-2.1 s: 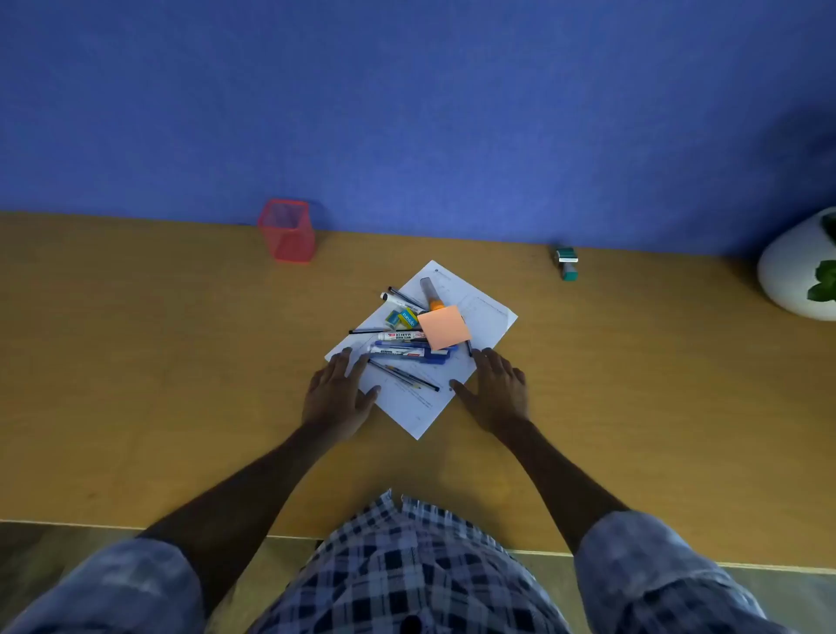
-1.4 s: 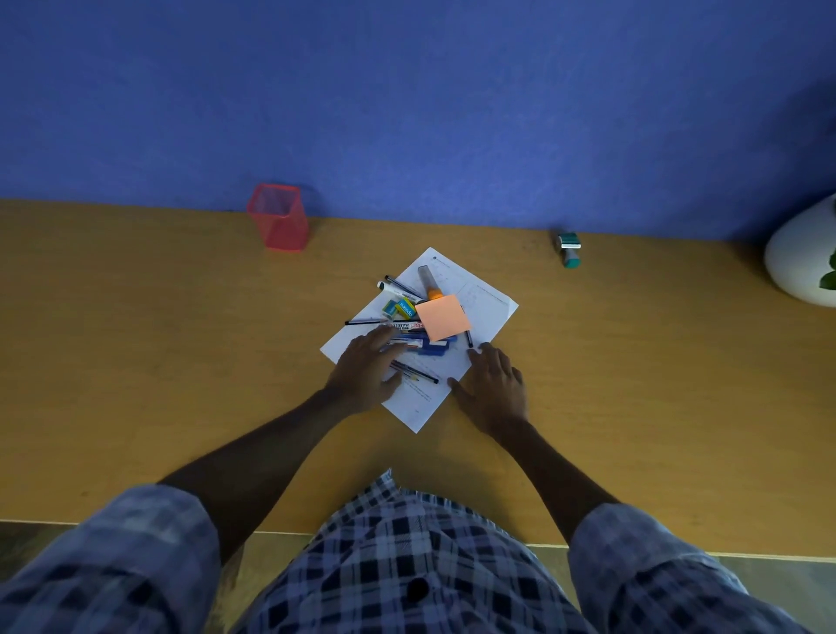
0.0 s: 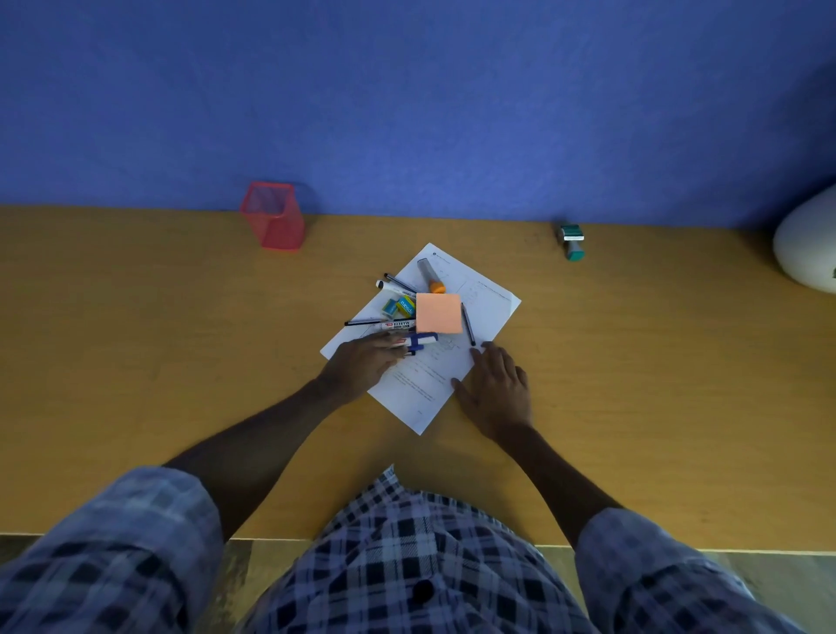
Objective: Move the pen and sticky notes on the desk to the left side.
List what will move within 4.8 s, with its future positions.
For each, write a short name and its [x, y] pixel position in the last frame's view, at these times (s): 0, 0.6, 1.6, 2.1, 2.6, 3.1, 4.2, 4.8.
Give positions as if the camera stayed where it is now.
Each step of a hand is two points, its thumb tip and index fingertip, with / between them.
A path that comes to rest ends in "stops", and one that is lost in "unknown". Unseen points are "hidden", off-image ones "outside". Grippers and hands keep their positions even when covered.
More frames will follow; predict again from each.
orange sticky note pad: [439, 314] [439, 314] [439, 314] [439, 314] [439, 314] [438, 312] [422, 321] [407, 320]
bunch of blue pens: [402, 344] [317, 342] [268, 333] [272, 336] [264, 335] stops
left hand: [390, 360]/[404, 347] [318, 354]/[324, 343] [298, 344]/[295, 312] [283, 343]/[281, 313] [277, 339]/[271, 312] [426, 323]/[423, 299] [422, 340]/[433, 313] [386, 331]/[418, 309]

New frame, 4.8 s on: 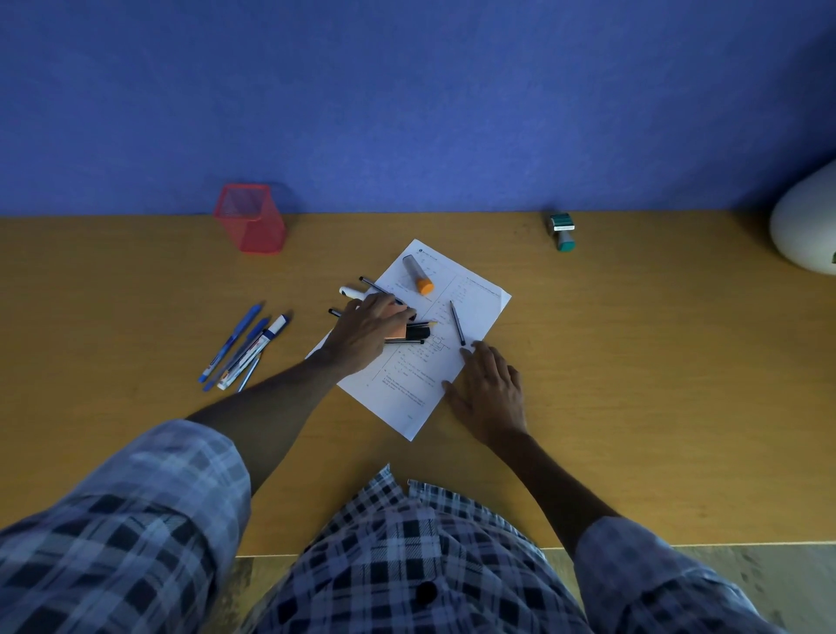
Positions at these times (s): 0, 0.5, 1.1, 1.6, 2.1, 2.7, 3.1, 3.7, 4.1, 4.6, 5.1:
orange sticky note pad: [395, 323] [354, 320] [291, 325] [277, 335] [256, 334] [244, 334] stops
bunch of black-capped white markers: [392, 318] [392, 318] [392, 318] [392, 318] [392, 318] [392, 318] [392, 318] [392, 318] [388, 318] [397, 315] [367, 320]
dark pencil and pen pair: [345, 316] [374, 327] [324, 325] [322, 327] [322, 327] [319, 328] [307, 333] [279, 344] stops
left hand: [374, 335]/[405, 310] [345, 338]/[361, 306] [290, 334]/[298, 319] [303, 345]/[279, 319] [313, 344]/[304, 318] [320, 329]/[320, 330] [304, 333]/[309, 331] [365, 346]/[360, 316] [405, 347]/[406, 299] [411, 331]/[408, 305] [387, 331]/[394, 304]

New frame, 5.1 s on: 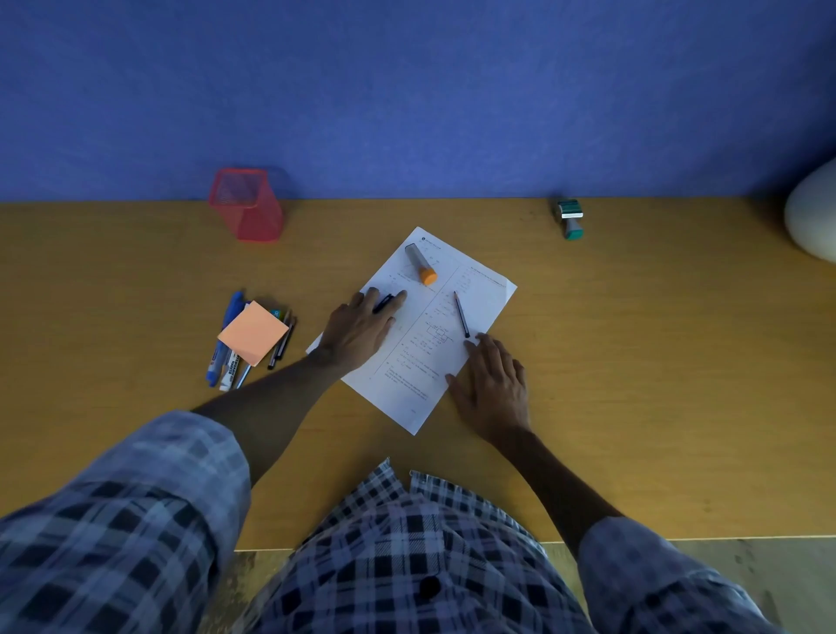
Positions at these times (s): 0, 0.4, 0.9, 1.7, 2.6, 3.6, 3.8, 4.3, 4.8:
small tube with orange cap: [421, 264] [421, 264] [421, 264] [421, 264] [440, 296] [417, 302] [376, 292] [323, 296] [294, 309]
bunch of black-capped white markers: [370, 314] [321, 323] [282, 327] [270, 326] stops
slim black pen: [461, 314] [461, 314] [461, 314] [461, 314] [461, 314] [422, 299] [372, 284] [320, 290] [295, 299]
left hand: [389, 323]/[396, 295] [338, 323]/[333, 303] [294, 325]/[287, 309] [343, 305]/[349, 277] [418, 303]/[449, 289] [412, 312]/[413, 298] [371, 302]/[378, 278] [324, 309]/[325, 288] [300, 322]/[295, 304]

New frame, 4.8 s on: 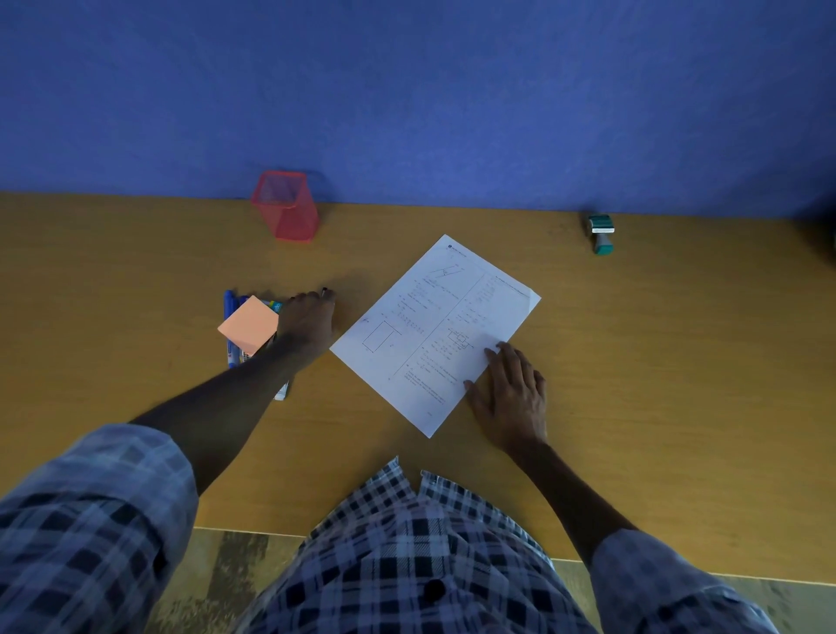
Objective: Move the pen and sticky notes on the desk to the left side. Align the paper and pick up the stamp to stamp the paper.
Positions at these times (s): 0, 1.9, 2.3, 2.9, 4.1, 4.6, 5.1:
slim black pen: [323, 295] [312, 295] [311, 300] [310, 308] stops
left hand: [326, 319]/[322, 301] [322, 310]/[318, 288] [347, 321]/[343, 296] [377, 363]/[380, 324] [403, 384]/[389, 346] [383, 336]/[379, 307] [384, 332]/[383, 305]

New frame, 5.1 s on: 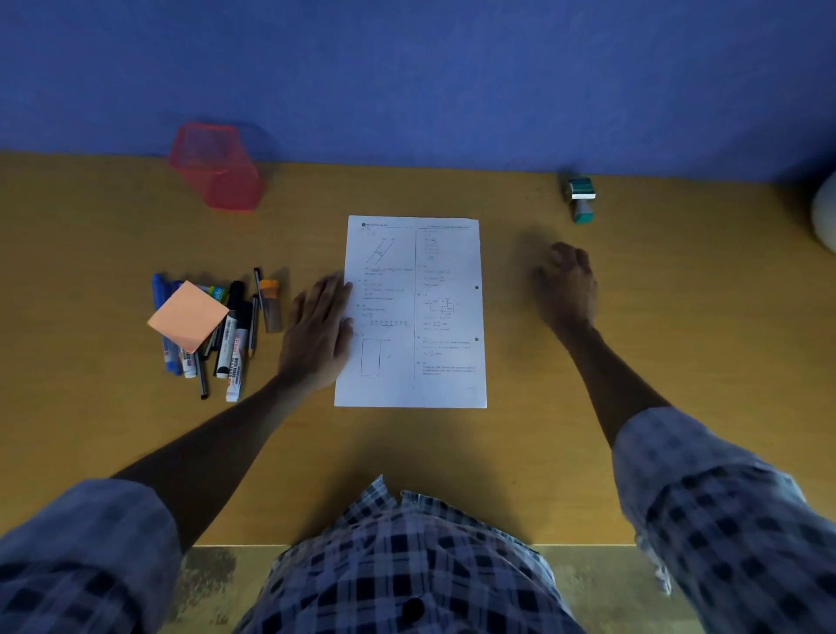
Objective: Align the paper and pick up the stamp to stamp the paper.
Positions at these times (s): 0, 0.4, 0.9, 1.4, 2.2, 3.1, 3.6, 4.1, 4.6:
teal rubber stamp: [581, 200] [583, 197] [578, 196] [592, 206] [640, 261] [473, 395] [462, 395] stops
right hand: [543, 271]/[554, 248] [575, 222]/[597, 209] [581, 211]/[592, 205] [620, 216]/[602, 210] [606, 264]/[602, 251] [473, 385]/[480, 383] [459, 387]/[465, 388] [462, 389]/[464, 396] [463, 391]/[465, 398]

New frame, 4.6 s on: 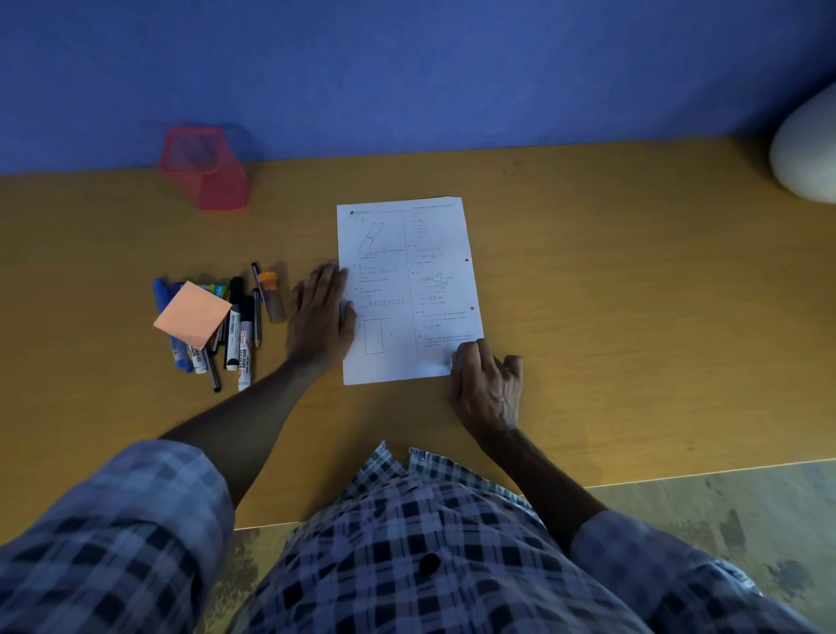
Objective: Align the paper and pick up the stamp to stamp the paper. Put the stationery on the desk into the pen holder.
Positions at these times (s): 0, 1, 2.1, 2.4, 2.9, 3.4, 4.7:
teal rubber stamp: [458, 361] [572, 299] [552, 189] [544, 179] [540, 170] stops
small tube with orange cap: [272, 297] [272, 297] [272, 297] [272, 297] [272, 297] [272, 297] [290, 278]
left hand: [347, 302]/[341, 272] [348, 305]/[342, 274] [348, 303]/[342, 275] [348, 303]/[341, 274] [349, 302]/[343, 272] [351, 302]/[343, 272] [206, 332]/[182, 309]
right hand: [463, 356]/[466, 361] [565, 300]/[563, 301] [545, 203]/[557, 195] [548, 185]/[552, 185] [536, 189]/[559, 175] [531, 249]/[533, 245] [282, 290]/[296, 279]

